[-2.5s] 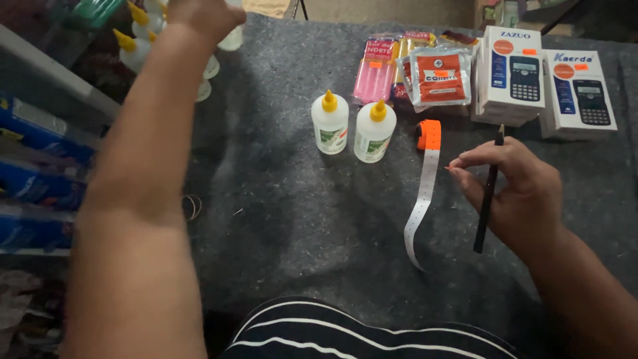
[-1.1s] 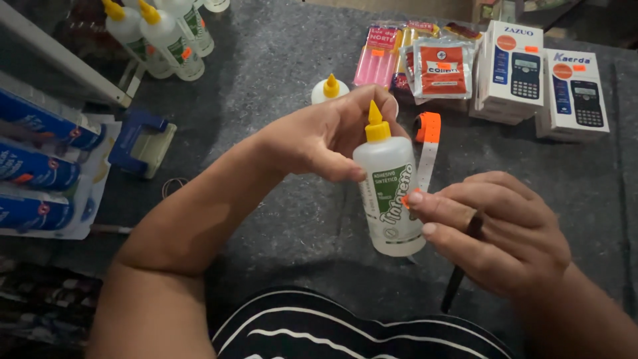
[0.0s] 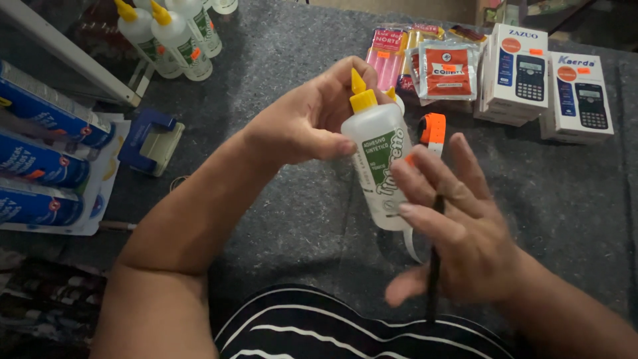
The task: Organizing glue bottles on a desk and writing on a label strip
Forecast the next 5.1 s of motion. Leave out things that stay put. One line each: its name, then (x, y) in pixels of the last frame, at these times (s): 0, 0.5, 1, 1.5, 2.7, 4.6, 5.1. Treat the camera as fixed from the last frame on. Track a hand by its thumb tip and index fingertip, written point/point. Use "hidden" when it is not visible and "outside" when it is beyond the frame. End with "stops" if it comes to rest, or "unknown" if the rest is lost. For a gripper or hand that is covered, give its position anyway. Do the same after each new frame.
glue bottle with yellow cap: (381, 160) (284, 53) (314, 81) stops
glue bottle with yellow cap: (181, 44) (181, 44) (181, 44) (181, 44) (317, 18) (349, 51) (349, 51)
glue bottle with yellow cap: (198, 24) (198, 24) (198, 24) (198, 24) (198, 24) (295, 41) (316, 32)
black pen: (436, 257) (562, 216) (479, 170) (486, 159) (488, 169) (490, 161) (505, 162)
left hand: (351, 152)/(370, 92) (273, 71)/(259, 14) (308, 90)/(309, 47) (192, 33)/(177, 6) (308, 14)/outside (289, 56)/(303, 18) unknown
right hand: (393, 301)/(406, 206) (488, 212)/(551, 151) (436, 160)/(450, 125) (447, 149)/(462, 120) (450, 151)/(462, 126) (453, 144)/(463, 122) (463, 145)/(477, 120)

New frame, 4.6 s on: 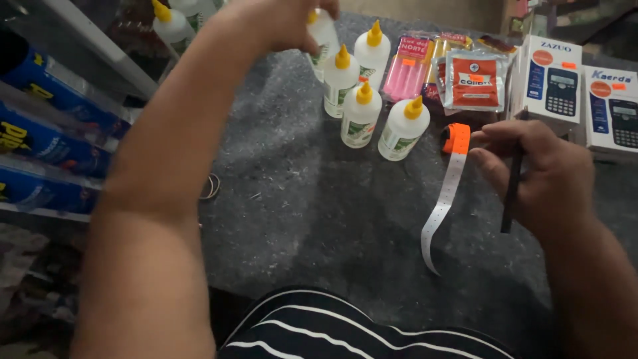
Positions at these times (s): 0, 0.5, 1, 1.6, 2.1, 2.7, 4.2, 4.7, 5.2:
glue bottle with yellow cap: (321, 43) (342, 36) stops
glue bottle with yellow cap: (176, 33) (176, 33) (193, 51) (314, 72) stops
glue bottle with yellow cap: (191, 12) (191, 12) (191, 12) (191, 12) (191, 12) (212, 26) (436, 163) stops
black pen: (514, 172) (531, 173) (524, 170) (503, 168) (486, 161) (495, 166) (460, 229) (516, 295) (513, 273)
orange and white label strip: (451, 185) (451, 185) (451, 185) (451, 185) (451, 185) (451, 185) (450, 200) (457, 248) (462, 268)
right hand: (476, 152)/(488, 130) (486, 154)/(503, 129) (480, 151)/(497, 128) (480, 156)/(488, 142) (470, 162)/(486, 143) (464, 167)/(480, 150) (444, 253)/(440, 244) (480, 291)/(480, 294) (544, 290)/(519, 280)

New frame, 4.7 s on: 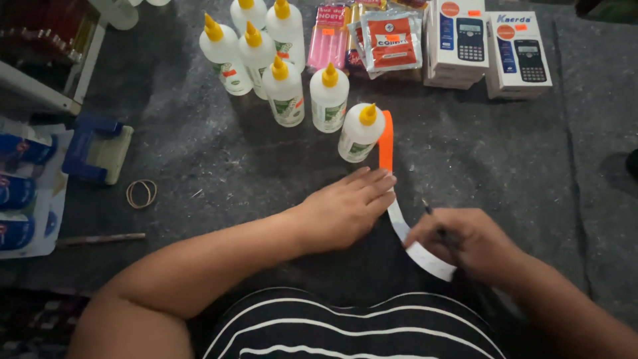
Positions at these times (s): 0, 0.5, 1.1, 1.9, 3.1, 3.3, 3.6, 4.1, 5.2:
black pen: (448, 239) (444, 220) (440, 198) (435, 198) (440, 196) (440, 196) (442, 195) (440, 194) (425, 213)
orange and white label strip: (395, 207) (404, 225) stops
left hand: (377, 214)/(393, 194) (379, 256)/(402, 207) (376, 263)/(404, 211) stops
right hand: (418, 242)/(418, 245) (468, 229)/(450, 225) (395, 204)/(395, 197) (390, 205)/(390, 200) (396, 200)/(395, 198) (396, 201)/(395, 197) (394, 199)/(396, 197) (397, 199)/(398, 197) (392, 199)/(392, 196)

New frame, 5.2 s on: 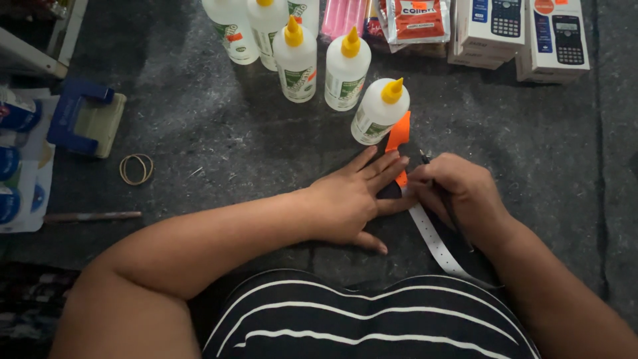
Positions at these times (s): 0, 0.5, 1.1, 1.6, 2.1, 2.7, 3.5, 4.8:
black pen: (447, 202) (417, 181) (380, 155) (426, 171) (384, 159) (379, 155) (418, 113) (454, 175)
orange and white label strip: (418, 213) (418, 216) (414, 209) (410, 200) (415, 211) (415, 211) (411, 195) (417, 208)
small orange price sticker: hidden (384, 152) (387, 146) (390, 141) (379, 134) (377, 133) hidden (380, 131)
right hand: (410, 186)/(411, 183) (400, 182)/(388, 171) (380, 166)/(370, 155) (405, 166)/(398, 152) (384, 176)/(380, 163) (381, 166)/(377, 159) (376, 139)/(411, 69) (410, 179)/(406, 175)

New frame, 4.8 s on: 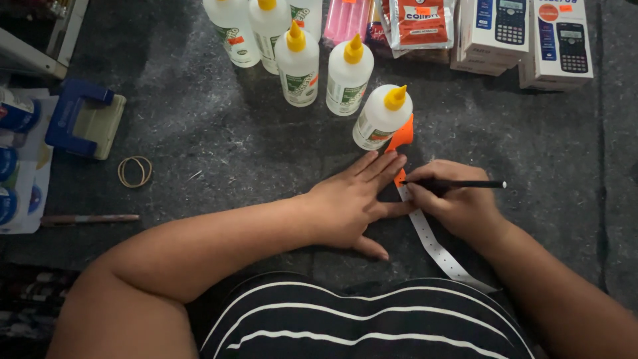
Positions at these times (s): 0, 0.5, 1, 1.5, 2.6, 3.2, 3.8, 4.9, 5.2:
black pen: (454, 183) (452, 185) (452, 185) (453, 185) (457, 181) (452, 200) (442, 206) (458, 198) (467, 200)
left hand: (385, 260)/(419, 203) (385, 259)/(417, 202) (385, 260)/(418, 203) (385, 260)/(417, 203) (386, 260)/(421, 202) (383, 259)/(416, 203) (382, 258)/(416, 204) (368, 259)/(393, 219) (219, 30)/(213, 33)
right hand: (409, 187)/(405, 182) (405, 190)/(404, 186) (408, 187)/(406, 184) (407, 190)/(406, 189) (412, 184)/(410, 181) (420, 187)/(411, 176) (408, 187)/(406, 182) (415, 182)/(419, 172) (422, 184)/(428, 172)

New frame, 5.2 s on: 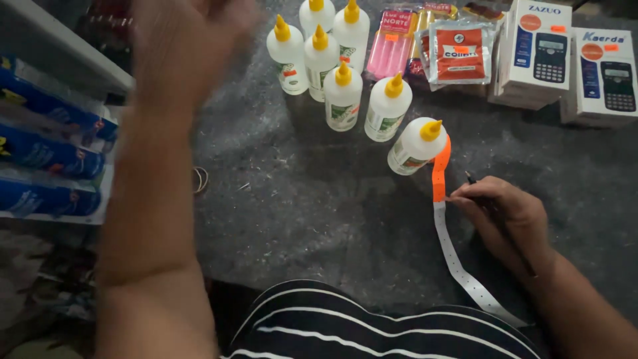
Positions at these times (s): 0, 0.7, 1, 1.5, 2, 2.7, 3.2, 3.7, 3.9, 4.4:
glue bottle with yellow cap: hidden outside outside (300, 93) (427, 163) (429, 173) (425, 168) (357, 116) (276, 80) (299, 101)
black pen: (500, 224) (500, 228) (510, 227) (531, 237) (570, 273) (491, 245) (506, 250) (556, 224) (546, 222) (514, 213)
small orange price sticker: (448, 199) (449, 199) (457, 196) (483, 191) (497, 186) (447, 174) (440, 169) hidden hidden hidden
left hand: (278, 59)/(273, 62) outside outside (285, 97)/(298, 59) (413, 155)/(444, 141) (412, 166)/(447, 149) (409, 159)/(443, 143) (329, 128)/(358, 99) (275, 109)/(278, 43) (298, 124)/(300, 74)
right hand: (455, 205)/(461, 194) (455, 208)/(461, 195) (464, 204)/(474, 193) (487, 197)/(497, 193) (511, 218)/(543, 235) (448, 217)/(453, 214) (455, 236)/(464, 215) (497, 239)/(540, 190) (496, 219)/(532, 178) (482, 197)/(504, 177)

